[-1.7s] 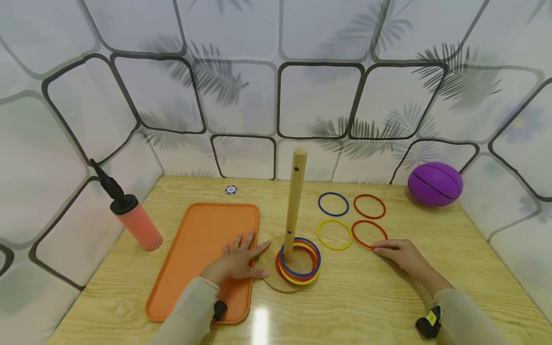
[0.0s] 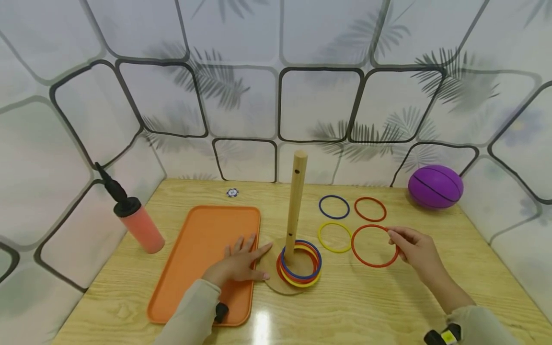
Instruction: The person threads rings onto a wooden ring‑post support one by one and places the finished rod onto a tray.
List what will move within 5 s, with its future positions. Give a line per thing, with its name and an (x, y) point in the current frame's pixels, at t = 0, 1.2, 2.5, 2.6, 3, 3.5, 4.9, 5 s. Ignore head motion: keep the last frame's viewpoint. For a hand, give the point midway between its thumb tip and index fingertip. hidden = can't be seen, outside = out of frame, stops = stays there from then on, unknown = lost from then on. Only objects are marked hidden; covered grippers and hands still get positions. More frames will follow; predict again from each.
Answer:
red plastic ring: (375, 246) (388, 216) (365, 160) (359, 157) (328, 153) (305, 168) (302, 224) (303, 225)
right hand: (386, 231) (404, 205) (386, 149) (380, 146) (348, 140) (323, 156) (318, 212) (317, 215)

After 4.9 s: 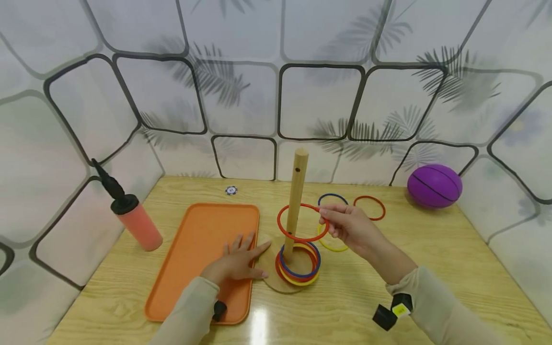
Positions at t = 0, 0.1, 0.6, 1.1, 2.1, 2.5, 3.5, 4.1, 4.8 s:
red plastic ring: (303, 222) (303, 223) (300, 244) (302, 254) (290, 251) stops
yellow plastic ring: (335, 236) (335, 236) (335, 236) (335, 236) (335, 236) (335, 236) (335, 236) (338, 242) (351, 239)
right hand: (318, 210) (318, 213) (314, 232) (314, 241) (343, 248) (356, 245) (340, 251) (341, 255) (358, 237)

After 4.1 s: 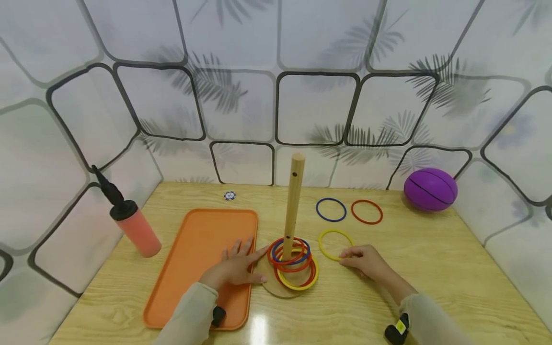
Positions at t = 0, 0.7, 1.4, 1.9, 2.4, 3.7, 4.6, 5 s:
yellow plastic ring: (336, 245) (348, 242) (354, 241) (363, 208) (358, 165) (304, 191) (297, 232) (301, 245)
right hand: (339, 258) (355, 240) (366, 226) (380, 194) (373, 151) (318, 174) (309, 218) (313, 231)

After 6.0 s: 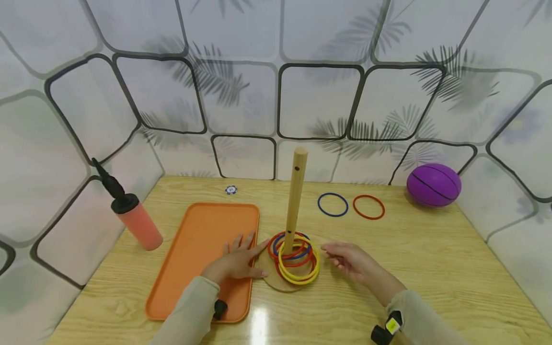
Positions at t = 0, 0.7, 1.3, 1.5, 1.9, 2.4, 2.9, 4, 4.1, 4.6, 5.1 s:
red plastic ring: (369, 207) (369, 207) (369, 207) (369, 207) (369, 207) (368, 211) (369, 212) (377, 226) (377, 226) (373, 209) (370, 179)
right hand: (323, 247) (355, 241) (368, 218) (368, 212) (368, 215) (363, 223) (365, 222) (388, 214) (388, 215) (385, 200) (383, 168)

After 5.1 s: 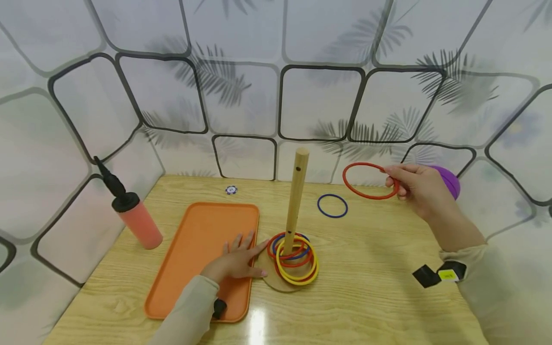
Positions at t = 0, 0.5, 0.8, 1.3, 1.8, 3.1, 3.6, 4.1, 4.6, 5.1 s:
red plastic ring: (371, 180) (352, 147) (331, 144) (314, 170) (312, 200) (302, 250) (300, 254) stops
right hand: (384, 169) (365, 136) (344, 132) (325, 154) (323, 186) (313, 237) (315, 245) (336, 240) (349, 230) (346, 216)

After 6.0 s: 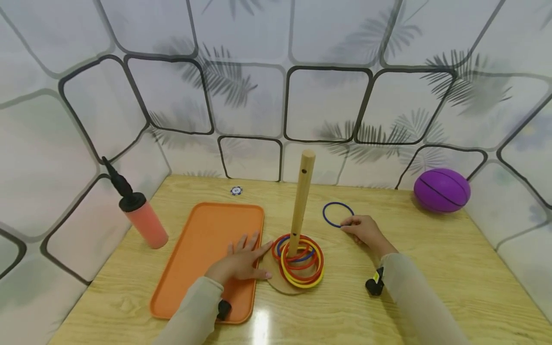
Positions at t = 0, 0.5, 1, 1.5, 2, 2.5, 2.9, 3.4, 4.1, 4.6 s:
blue plastic ring: (338, 215) (343, 217) (360, 217) (374, 223) (363, 220) (362, 210) (370, 196) (381, 166) (336, 155) (318, 169)
right hand: (341, 227) (344, 228) (365, 220) (374, 212) (377, 210) (376, 199) (386, 185) (397, 153) (355, 138) (334, 153)

